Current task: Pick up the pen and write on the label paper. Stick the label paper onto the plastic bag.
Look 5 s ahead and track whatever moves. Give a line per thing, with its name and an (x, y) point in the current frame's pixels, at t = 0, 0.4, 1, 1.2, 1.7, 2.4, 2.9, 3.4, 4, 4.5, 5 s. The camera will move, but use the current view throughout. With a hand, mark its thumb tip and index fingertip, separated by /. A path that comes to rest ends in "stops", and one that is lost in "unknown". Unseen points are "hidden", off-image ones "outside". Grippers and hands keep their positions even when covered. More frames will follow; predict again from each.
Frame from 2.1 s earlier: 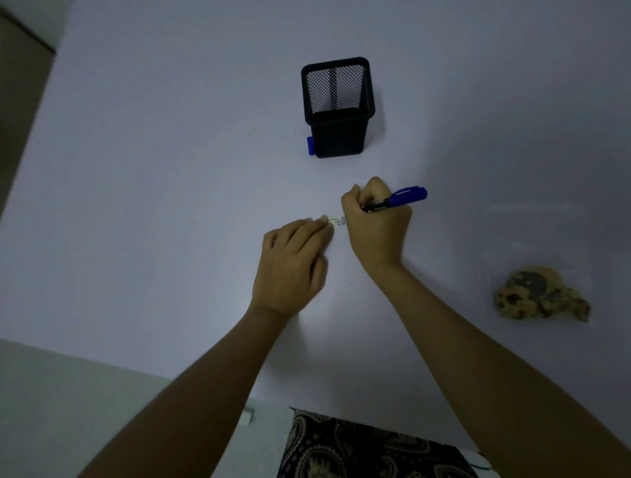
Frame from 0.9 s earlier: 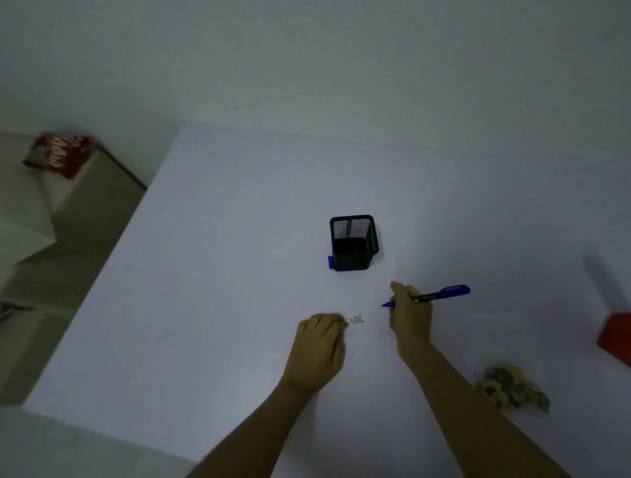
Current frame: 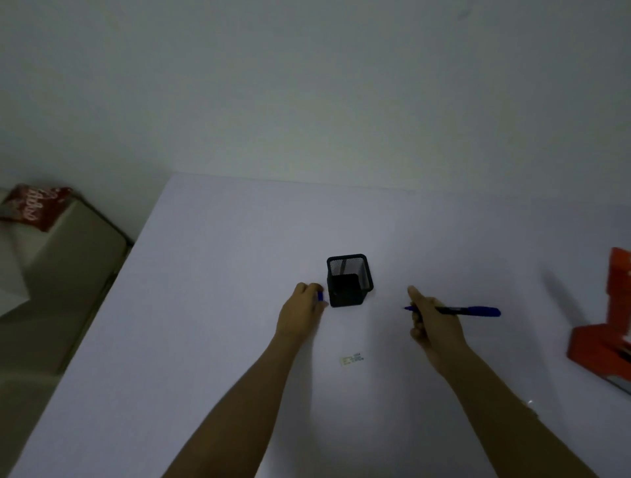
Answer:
blue marker pen: (453, 310) (402, 220) (377, 169) (384, 160) (378, 146) (363, 214) (368, 279) (359, 284) stops
small blue pen cap: (319, 294) (318, 223) (284, 187) (294, 191) (353, 231) (307, 244) hidden hidden hidden hidden hidden
small white label sticker: (351, 359) (351, 359) (351, 359) (351, 359) (351, 359) (351, 359) (351, 359) (351, 359) (351, 358) (358, 358) (350, 330)
left hand: (323, 300)/(320, 289) (312, 233)/(320, 221) (275, 194)/(290, 176) (289, 198)/(304, 171) (363, 255)/(347, 174) (292, 246)/(288, 219) (295, 321)/(292, 314) (306, 331)/(302, 322) (334, 349)/(334, 349) (358, 351)/(353, 363) (351, 327)/(354, 332)
right hand: (408, 290)/(412, 307) (362, 220)/(348, 214) (326, 171)/(303, 174) (349, 117)/(308, 174) (347, 110)/(354, 188) (361, 207)/(372, 220) (366, 281)/(361, 282) (383, 333)/(379, 316) (379, 387)/(363, 346) (378, 389)/(362, 348) (363, 337)/(353, 328)

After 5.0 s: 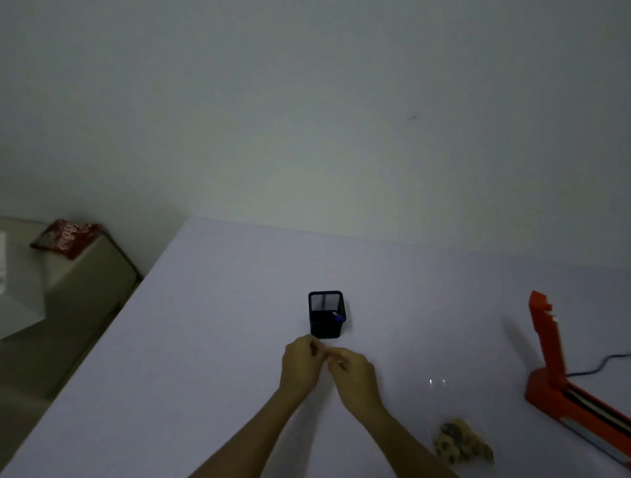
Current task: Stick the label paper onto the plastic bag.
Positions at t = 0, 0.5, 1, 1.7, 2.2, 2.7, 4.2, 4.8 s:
small white label sticker: (317, 350) (298, 295) (269, 269) (253, 263) (255, 270) (264, 270) (323, 298) (347, 302)
left hand: (322, 351)/(324, 355) (295, 285)/(298, 281) (267, 263)/(278, 260) (255, 258)/(267, 253) (256, 263)/(268, 258) (271, 270)/(276, 255) (274, 352)/(277, 351) (333, 303)/(338, 304)
right hand: (331, 359)/(323, 351) (302, 293)/(297, 290) (272, 275)/(273, 262) (266, 268)/(263, 259) (274, 267)/(266, 268) (280, 263)/(273, 266) (346, 288)/(337, 290) (368, 290)/(363, 294)

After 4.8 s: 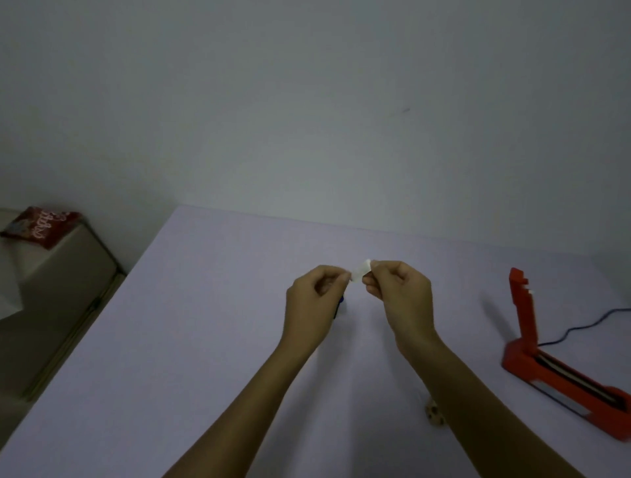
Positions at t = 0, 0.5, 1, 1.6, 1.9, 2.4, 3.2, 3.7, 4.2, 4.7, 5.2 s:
small white label sticker: (361, 271) (426, 310) (478, 341) (439, 373) (437, 375) (439, 376) (439, 375) (440, 375) (439, 371) (426, 354) (393, 278)
clear plastic bag of snacks: (432, 402) (432, 402) (432, 402) (432, 402) (432, 402) (432, 402) (432, 402) (432, 402) (431, 389) (422, 369) (393, 286)
left hand: (345, 275)/(349, 276) (404, 278)/(404, 274) (462, 339)/(467, 339) (429, 372)/(429, 377) (430, 375)/(431, 380) (433, 374)/(424, 369) (432, 368)/(419, 371) (432, 369)/(421, 372) (416, 362)/(407, 364) (412, 369)/(402, 370) (381, 288)/(376, 288)
right hand: (376, 263)/(370, 267) (420, 294)/(408, 280) (483, 346)/(478, 347) (446, 372)/(450, 382) (446, 375)/(450, 382) (444, 370)/(453, 367) (448, 377)/(452, 368) (448, 372)/(456, 369) (458, 365)/(461, 362) (450, 370)/(450, 369) (419, 297)/(415, 291)

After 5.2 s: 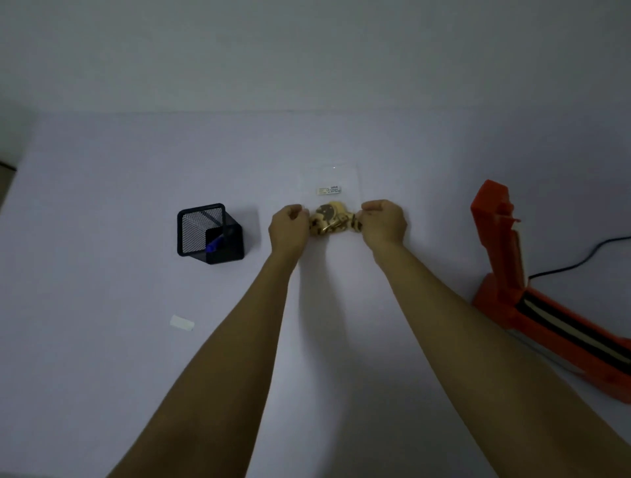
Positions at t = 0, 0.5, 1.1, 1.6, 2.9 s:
red heat sealer: (562, 337) (562, 337) (554, 329) (566, 325) (490, 197)
left hand: (303, 211)/(303, 207) (315, 230)/(300, 218) (479, 284)/(462, 236) (581, 352)/(592, 282) (496, 223)/(506, 158)
right hand: (364, 216)/(362, 206) (354, 282)/(362, 264) (627, 409)/outside outside (574, 222)/(588, 181)

